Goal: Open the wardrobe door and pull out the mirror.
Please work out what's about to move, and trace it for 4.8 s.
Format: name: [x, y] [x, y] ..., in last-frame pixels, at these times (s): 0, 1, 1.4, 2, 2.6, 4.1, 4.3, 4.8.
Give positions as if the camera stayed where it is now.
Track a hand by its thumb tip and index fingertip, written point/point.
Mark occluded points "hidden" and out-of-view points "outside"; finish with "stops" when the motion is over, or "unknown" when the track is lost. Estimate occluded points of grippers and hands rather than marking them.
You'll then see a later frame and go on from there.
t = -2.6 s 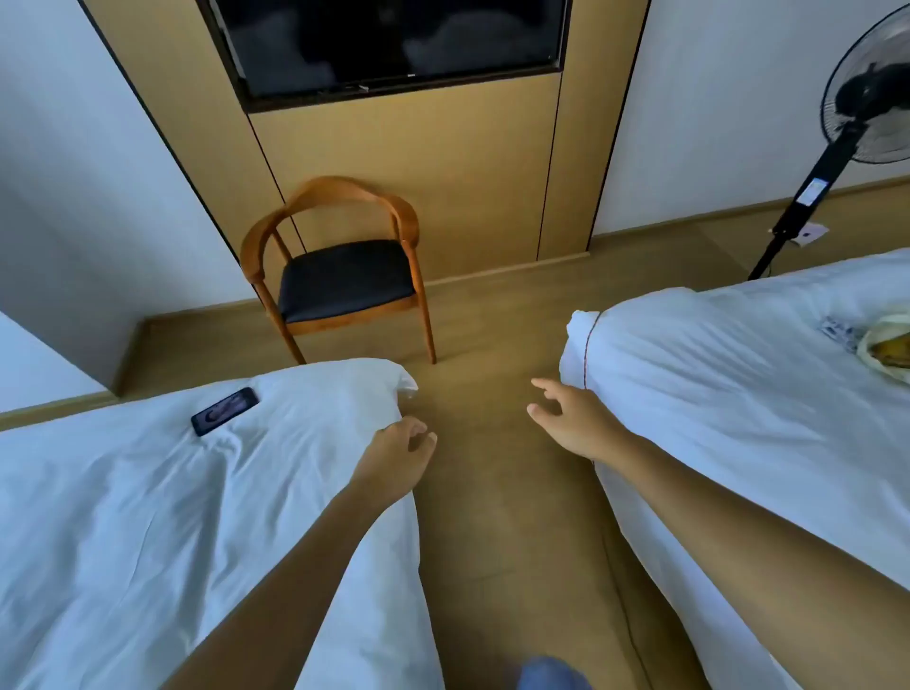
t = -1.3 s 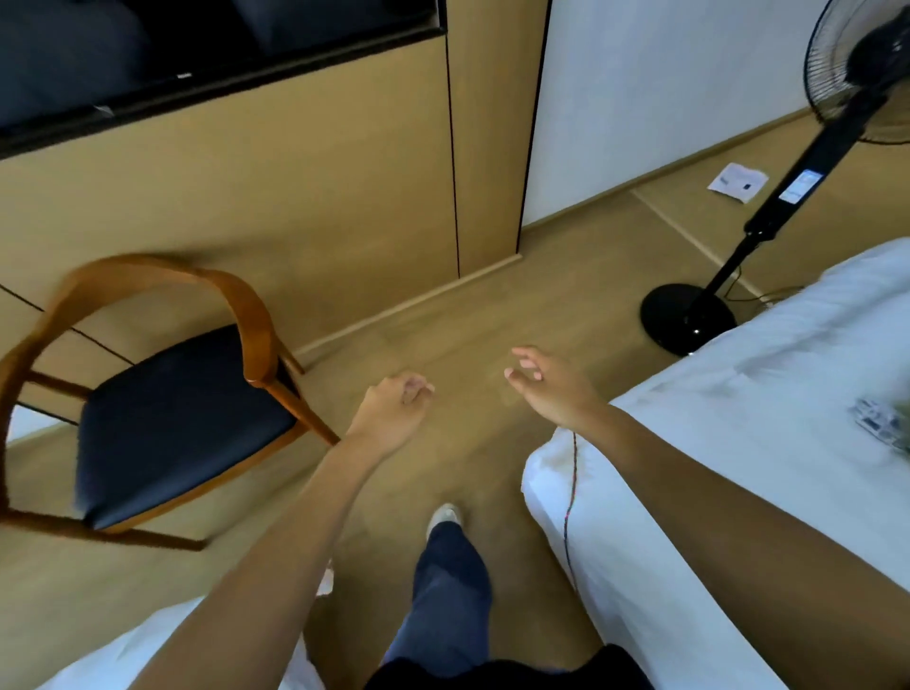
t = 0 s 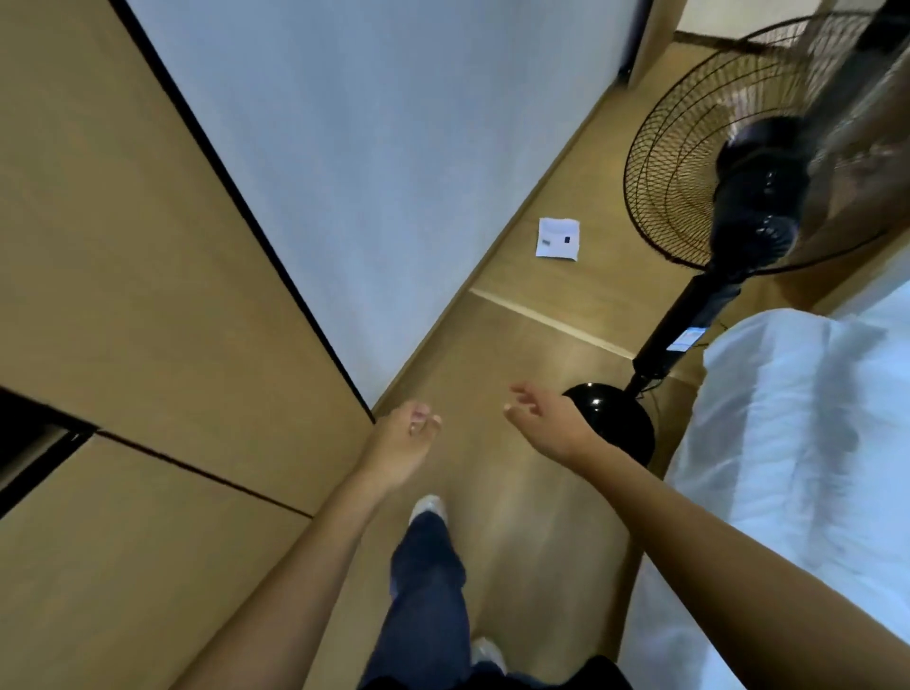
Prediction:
left hand: [437, 416]/[435, 412] [493, 122]/[491, 130] [538, 74]/[534, 85] [629, 24]/[629, 34] [748, 13]/[748, 20] outside outside outside
right hand: [506, 405]/[511, 386] [527, 132]/[533, 135] [564, 84]/[570, 89] [649, 46]/[656, 55] [771, 28]/[779, 38] outside outside outside

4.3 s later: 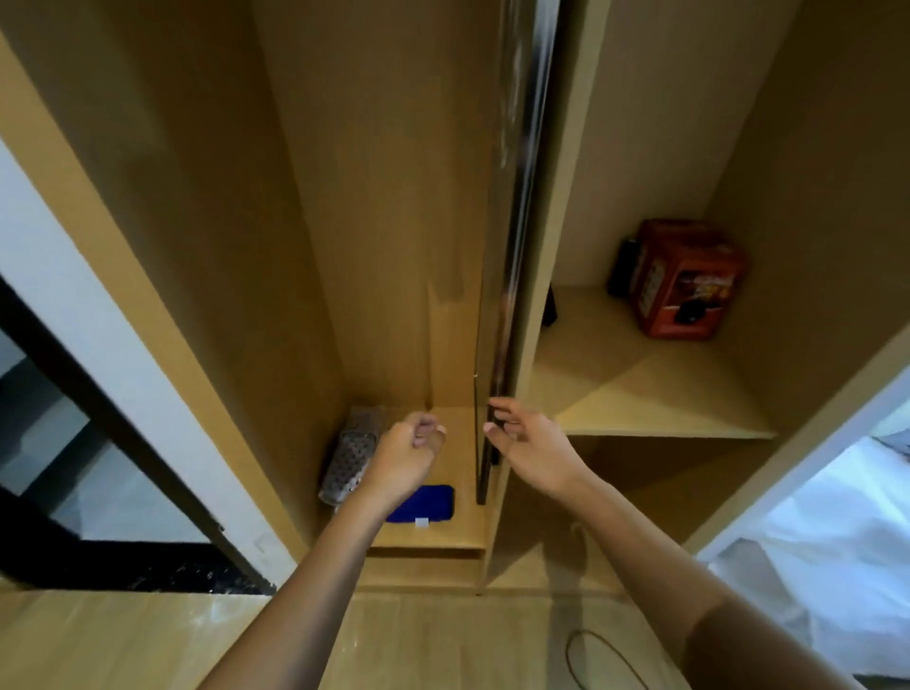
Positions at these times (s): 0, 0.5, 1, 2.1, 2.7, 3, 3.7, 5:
framed full-length mirror: [512, 228] [534, 120] [529, 77] [528, 102] [548, 116] [555, 142] [580, 158] [670, 140]
left hand: [443, 424]/[444, 416] [507, 275]/[494, 258] [538, 247]/[494, 213] [532, 284]/[514, 275] [547, 326]/[527, 316] [553, 360]/[532, 348] [567, 406]/[541, 397] [732, 361]/[717, 355]
right hand: [485, 424]/[490, 393] [522, 183]/[538, 141] [512, 87]/[550, 39] [514, 117]/[551, 71] [533, 142]/[568, 80] [547, 161]/[583, 92] [573, 191]/[615, 101] [814, 165]/[804, 137]

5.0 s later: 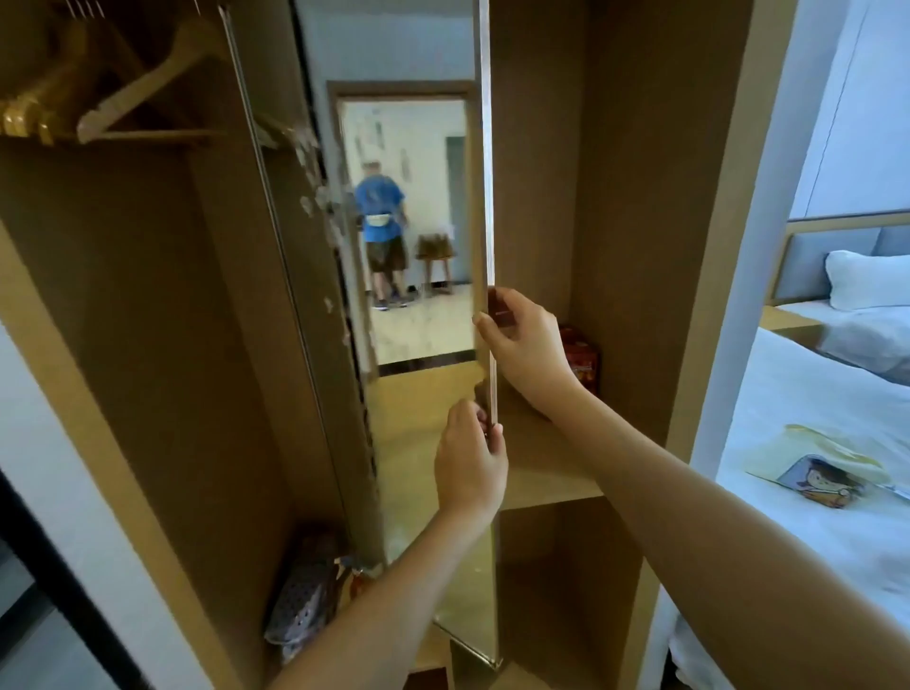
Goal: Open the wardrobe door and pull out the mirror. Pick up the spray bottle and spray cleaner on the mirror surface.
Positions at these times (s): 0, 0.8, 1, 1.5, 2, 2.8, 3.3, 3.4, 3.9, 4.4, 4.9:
framed full-length mirror: [415, 306] [388, 302] [385, 298] [375, 294] [383, 293] stops
left hand: [499, 419]/[489, 416] [488, 388]/[484, 375] [412, 360]/[406, 342] [353, 368]/[339, 317] [366, 386]/[363, 326] [369, 365]/[367, 312] [370, 366]/[368, 314] [371, 370]/[365, 320] [316, 501]/[296, 459] outside/[203, 652] [226, 667]/[213, 638]
right hand: [480, 311]/[481, 297] [508, 292]/[512, 278] [507, 295]/[522, 257] [441, 359]/[446, 296] [449, 369]/[455, 303] [445, 349]/[444, 292] [444, 349]/[444, 293] [439, 351]/[441, 295] [350, 491]/[350, 439] [283, 667]/[291, 604] [276, 649]/[291, 599]

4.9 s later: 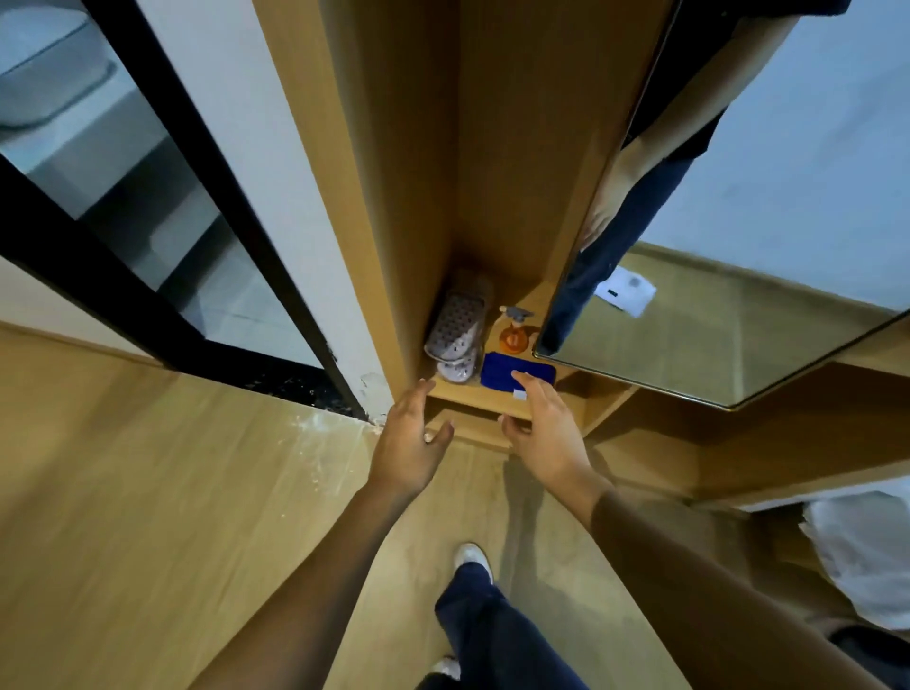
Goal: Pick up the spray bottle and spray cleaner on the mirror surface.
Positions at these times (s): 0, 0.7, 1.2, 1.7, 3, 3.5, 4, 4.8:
orange spray bottle: [513, 334] [513, 334] [513, 334] [515, 332] [450, 297] [473, 302] [809, 237] outside
left hand: [453, 415]/[433, 377] [443, 347]/[437, 323] [452, 342]/[449, 322] [467, 352]/[463, 330] [450, 344]/[437, 305] [478, 385]/[467, 300] [775, 399]/[776, 278] outside
right hand: [503, 415]/[519, 368] [473, 329]/[487, 307] [482, 331]/[500, 314] [506, 334]/[521, 329] [426, 292]/[443, 294] [427, 294]/[460, 296] [866, 227]/[839, 183] unknown

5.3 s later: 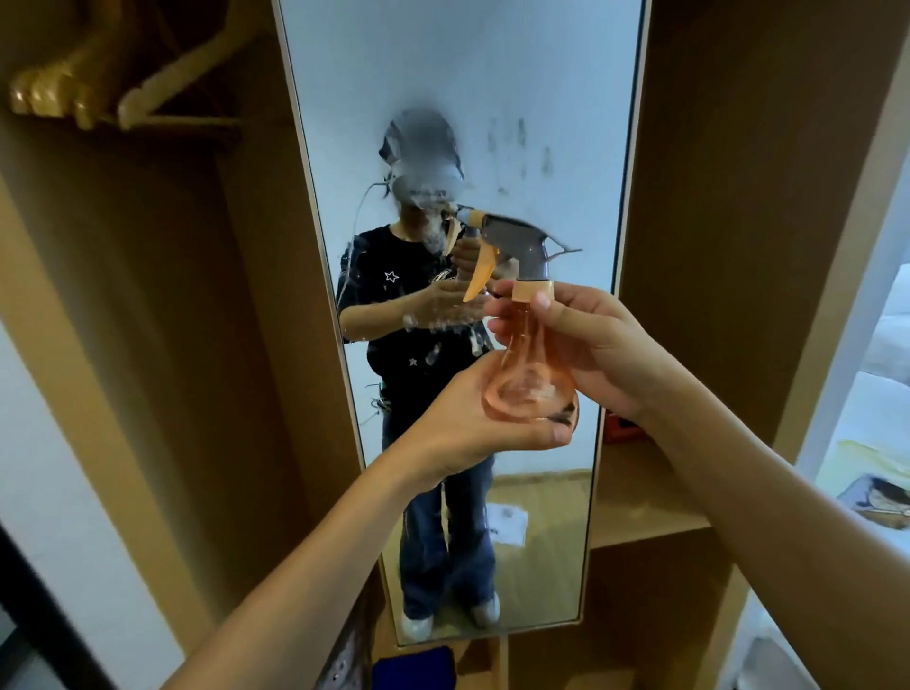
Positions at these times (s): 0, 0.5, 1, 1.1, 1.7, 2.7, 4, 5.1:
orange spray bottle: [528, 334] [521, 364] [512, 400] [512, 404] [505, 433] [533, 326] [623, 192] [627, 154]
left hand: [560, 436]/[543, 370] [572, 432]/[534, 392] [559, 477]/[529, 416] [550, 468]/[522, 409] [445, 324]/[457, 306] [553, 411]/[528, 340] [641, 274]/[635, 238] [674, 212]/[650, 207]
right hand: [532, 299]/[494, 292] [496, 334]/[494, 334] [497, 371]/[488, 362] [498, 375]/[490, 365] [487, 402]/[482, 388] [505, 284]/[517, 283] [583, 87]/[607, 84] [600, 30]/[617, 60]

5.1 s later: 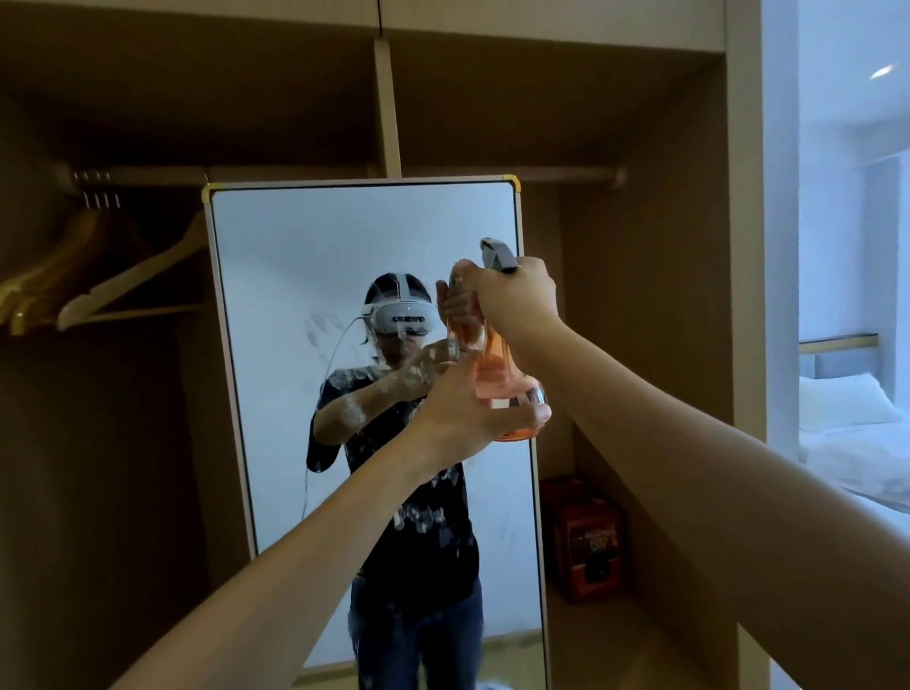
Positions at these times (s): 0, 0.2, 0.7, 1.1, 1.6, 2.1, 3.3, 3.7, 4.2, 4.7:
orange spray bottle: [500, 356] [489, 362] [446, 369] [402, 375] [357, 382] [316, 394] [288, 478] [323, 488] [363, 483] [401, 483]
left hand: [547, 405]/[528, 399] [537, 406]/[522, 391] [487, 417]/[473, 401] [440, 424]/[424, 414] [400, 433]/[390, 406] [361, 443]/[343, 412] [339, 530]/[322, 488] [370, 543]/[357, 492] [408, 540]/[395, 491] [443, 544]/[429, 503]
right hand: [468, 264]/[481, 287] [453, 277]/[469, 298] [406, 277]/[414, 304] [352, 285]/[369, 314] [300, 296]/[321, 313] [266, 299]/[280, 327] [236, 377]/[249, 408] [281, 386]/[290, 418] [324, 381]/[337, 410] [361, 382]/[372, 403]

